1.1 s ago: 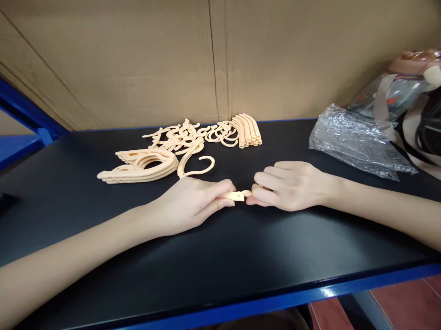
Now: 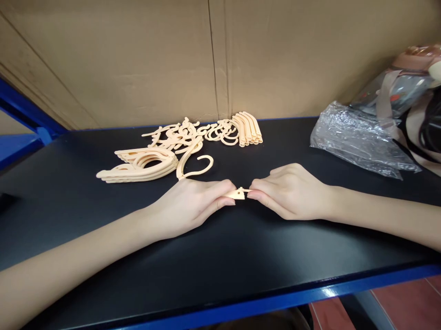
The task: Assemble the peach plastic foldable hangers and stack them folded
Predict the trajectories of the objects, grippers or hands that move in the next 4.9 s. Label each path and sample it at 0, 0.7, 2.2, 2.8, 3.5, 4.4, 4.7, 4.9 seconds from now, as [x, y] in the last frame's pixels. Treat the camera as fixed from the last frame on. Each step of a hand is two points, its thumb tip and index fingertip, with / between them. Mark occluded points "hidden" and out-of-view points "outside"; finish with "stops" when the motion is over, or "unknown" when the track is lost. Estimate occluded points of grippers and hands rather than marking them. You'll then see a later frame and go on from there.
peach foldable hanger: [187, 176] [189, 177] [210, 187] [217, 197] [219, 191] [220, 182] [221, 183] [223, 185]
small curved peach hanger clip: [249, 191] [251, 197] [252, 205] [251, 206] [245, 197] [241, 179] [239, 174] [236, 173]
left hand: [231, 199]/[226, 202] [232, 202]/[223, 207] [240, 226]/[255, 224] [221, 212]/[244, 193] [226, 203]/[235, 191] [197, 168]/[218, 157] [208, 169]/[223, 159] [215, 173]/[231, 168]
right hand: [251, 196]/[261, 196] [248, 209]/[266, 198] [255, 222]/[256, 195] [255, 211]/[254, 205] [256, 230]/[251, 205] [254, 181]/[245, 179] [249, 179]/[244, 176] [249, 178]/[245, 173]

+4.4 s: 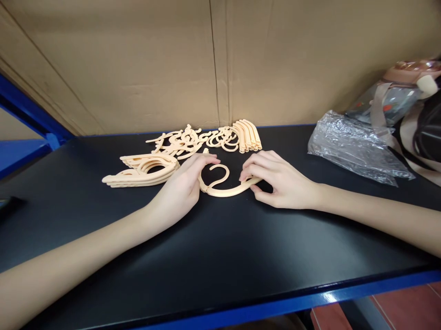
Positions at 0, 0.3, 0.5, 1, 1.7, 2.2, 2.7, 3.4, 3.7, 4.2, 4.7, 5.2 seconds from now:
peach foldable hanger: [220, 187] [222, 188] [224, 190] [240, 193] [231, 188] [231, 185] [231, 186] [232, 188] stops
small curved peach hanger clip: [241, 185] [239, 179] [237, 179] [238, 175] hidden hidden hidden hidden hidden [218, 182] [220, 181] hidden
left hand: [199, 174]/[219, 163] [210, 174]/[224, 166] [216, 179]/[231, 174] [227, 199]/[236, 171] [233, 207]/[231, 167] [225, 198]/[229, 166] [226, 200]/[232, 166] [225, 201]/[234, 166] [226, 201]/[234, 167] [227, 195]/[232, 168] [231, 208]/[233, 170] [225, 204]/[232, 169]
right hand: [254, 187]/[244, 185] [249, 185]/[244, 182] [248, 184]/[245, 178] [251, 174]/[247, 172] [247, 183]/[257, 185] [250, 179]/[258, 185] [250, 179]/[258, 185] [251, 184]/[262, 187] stops

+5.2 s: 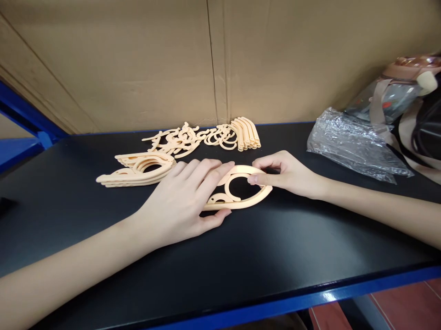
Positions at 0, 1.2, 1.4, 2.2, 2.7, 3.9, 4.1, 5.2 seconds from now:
peach foldable hanger: [233, 189] [225, 174] [196, 146] [138, 161] stops
left hand: [224, 203]/[231, 167] [216, 187]/[223, 151] [196, 164]/[196, 123] [133, 163]/[138, 148] [135, 167]/[141, 148] [131, 172]/[134, 142] [132, 173]/[134, 142] [120, 181]/[130, 141]
right hand: [250, 184]/[261, 187] [253, 177]/[240, 176] [259, 155]/[243, 163] [248, 170]/[240, 173] [247, 173]/[240, 175] [247, 176]/[240, 178] stops

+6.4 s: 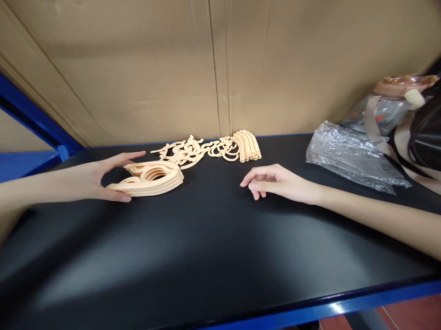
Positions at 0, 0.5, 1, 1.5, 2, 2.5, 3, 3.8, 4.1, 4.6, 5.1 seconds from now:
small curved peach hanger clip: hidden hidden hidden hidden hidden [200, 131] [231, 185] [238, 201] [235, 203] [226, 208] [223, 209]
small curved peach hanger clip: hidden hidden hidden hidden hidden [203, 131] [225, 182] [239, 199] [242, 198] [244, 213] [238, 221]
left hand: [134, 188]/[142, 152] [133, 189]/[141, 152] [150, 145]/[153, 140] [192, 159]/[198, 151] [196, 156]/[195, 156] [213, 134]/[209, 137] [247, 212]/[249, 213] [220, 196]/[237, 186] [216, 193]/[226, 184] [220, 198]/[226, 189] [217, 198]/[227, 185]
right hand: [248, 189]/[242, 190] [248, 189]/[243, 190] [248, 189]/[243, 190] [248, 188]/[243, 190] [248, 189]/[243, 190] [248, 189]/[243, 190] [250, 178]/[245, 181] [249, 190]/[240, 188] [251, 198]/[233, 199] [250, 199]/[234, 197] [252, 213]/[234, 209]

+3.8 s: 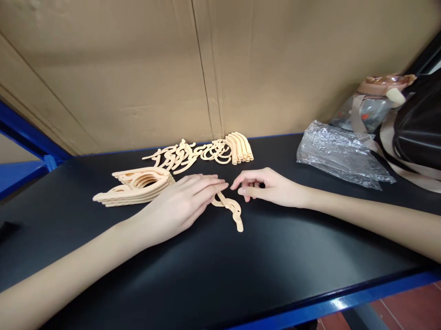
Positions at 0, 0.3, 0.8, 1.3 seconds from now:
small curved peach hanger clip: [229, 205] [227, 207] [217, 213] [215, 214]
small curved peach hanger clip: [230, 204] [233, 202] [236, 217] [230, 225]
left hand: [211, 201]/[228, 190] [207, 198]/[218, 189] [211, 203]/[218, 194] [208, 204]/[219, 189]
right hand: [240, 194]/[231, 192] [243, 202]/[224, 204] [241, 202]/[226, 201] [244, 217]/[226, 214]

